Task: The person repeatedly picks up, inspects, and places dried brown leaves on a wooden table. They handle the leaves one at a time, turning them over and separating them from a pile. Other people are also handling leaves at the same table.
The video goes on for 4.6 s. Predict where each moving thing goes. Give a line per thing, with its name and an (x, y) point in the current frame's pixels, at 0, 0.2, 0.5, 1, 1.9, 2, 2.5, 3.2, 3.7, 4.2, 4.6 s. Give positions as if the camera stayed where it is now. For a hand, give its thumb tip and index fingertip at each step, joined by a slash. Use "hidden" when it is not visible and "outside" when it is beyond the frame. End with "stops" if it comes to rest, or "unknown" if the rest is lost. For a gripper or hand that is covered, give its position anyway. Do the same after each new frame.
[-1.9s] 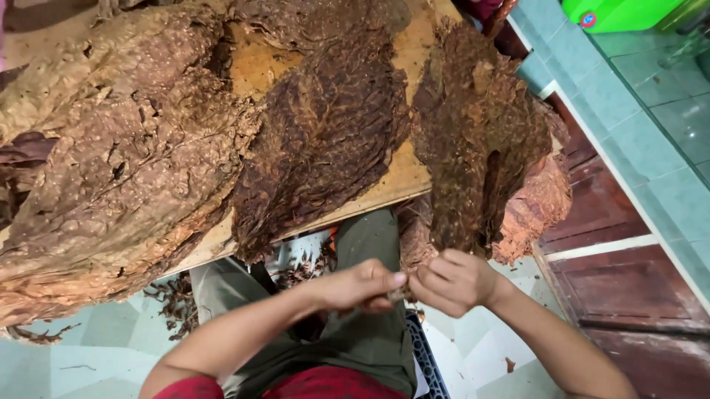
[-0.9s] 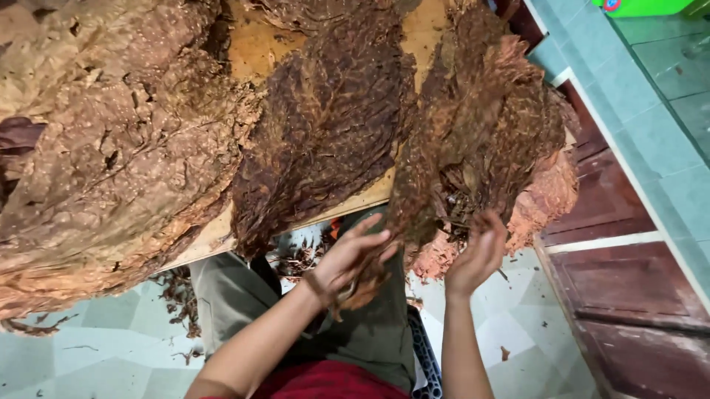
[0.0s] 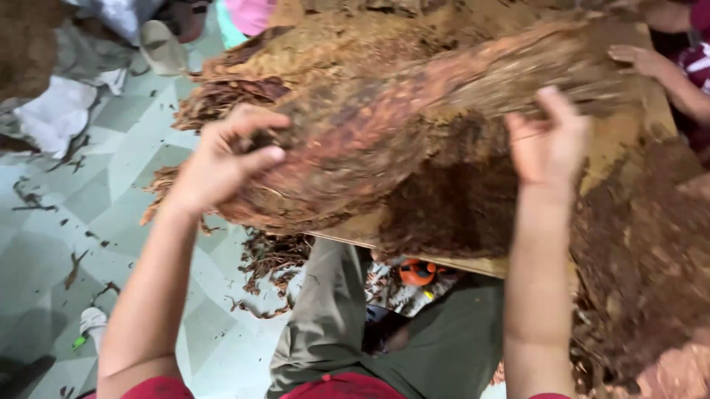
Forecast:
large speckled reddish-brown dried leaf: (410, 111) (342, 104) (320, 133) (317, 157) stops
dark brown dried leaf: (660, 249) (660, 249) (660, 249) (660, 249) (660, 249) (658, 263) (667, 250) (649, 255) (630, 272) (631, 266) (636, 266)
left hand: (288, 160)/(291, 123) (234, 157)/(228, 114) (227, 164)/(230, 138) (251, 165)/(245, 140) (488, 293)/(506, 283) (511, 311)/(525, 304) (569, 327)/(572, 308) (594, 354)/(596, 367) (561, 369)/(563, 343) (511, 314)/(487, 323) (527, 284)/(527, 258)
right hand: (541, 86)/(551, 90) (416, 123)/(420, 123) (405, 157)/(407, 154) (483, 226)/(483, 222) (617, 373)/(622, 348) (610, 362)/(614, 346) (552, 314)/(559, 307) (551, 353)/(545, 333) (548, 365)/(511, 362) (488, 324)/(486, 329) (504, 276)/(500, 269)

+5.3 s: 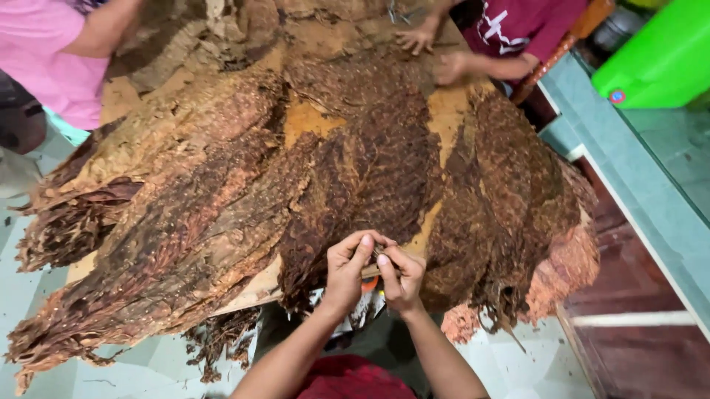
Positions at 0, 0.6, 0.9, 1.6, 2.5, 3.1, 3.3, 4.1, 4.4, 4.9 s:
dark brown dried leaf: (472, 233) (461, 224) (457, 235) (466, 243) (460, 273) (422, 277) (421, 270) (380, 218) (379, 230) (357, 242)
left hand: (370, 234)/(386, 240) (372, 254)/(390, 261) (380, 265)/(398, 273) (398, 279)/(408, 251) (360, 266)/(360, 242) (339, 276)/(338, 253) (329, 260)/(331, 246) (304, 240)/(326, 239) (318, 261)/(318, 252) (293, 261)/(312, 245)
right hand: (381, 255)/(379, 268) (396, 281)/(392, 287) (405, 293)/(398, 295) (410, 279)/(391, 283) (382, 276)/(371, 286) (363, 323)/(359, 311) (369, 336)/(364, 323) (271, 356)/(256, 339) (337, 318)/(343, 301) (374, 294)/(391, 275)

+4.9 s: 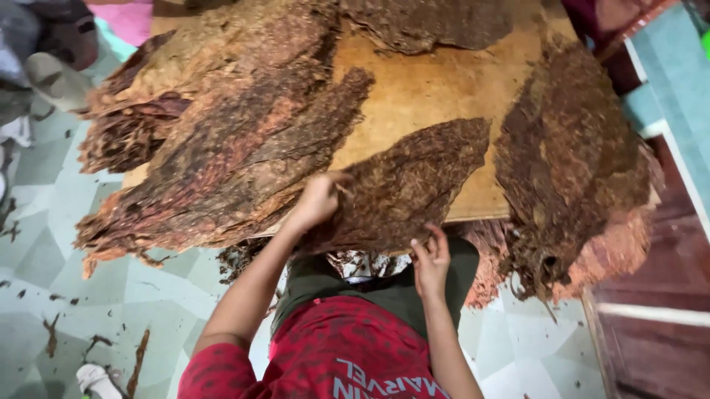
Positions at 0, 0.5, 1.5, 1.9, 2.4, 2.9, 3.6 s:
dark brown dried leaf: (405, 186) (351, 45) (230, 51) stops
broad brown dried leaf: (582, 127) (582, 127) (582, 127) (582, 127) (582, 127) (579, 129) (560, 139)
left hand: (339, 195)/(360, 182) (293, 30)/(305, 7) (195, 57)/(175, 41) (327, 97)/(335, 83) (464, 216)/(470, 216) (483, 218)/(486, 216) (472, 201)/(455, 207)
right hand: (413, 241)/(433, 225) (409, 256)/(414, 242) (488, 272)/(492, 264) (551, 270)/(551, 272) (559, 262)/(557, 260) (489, 228)/(505, 206) (462, 213)/(471, 206)

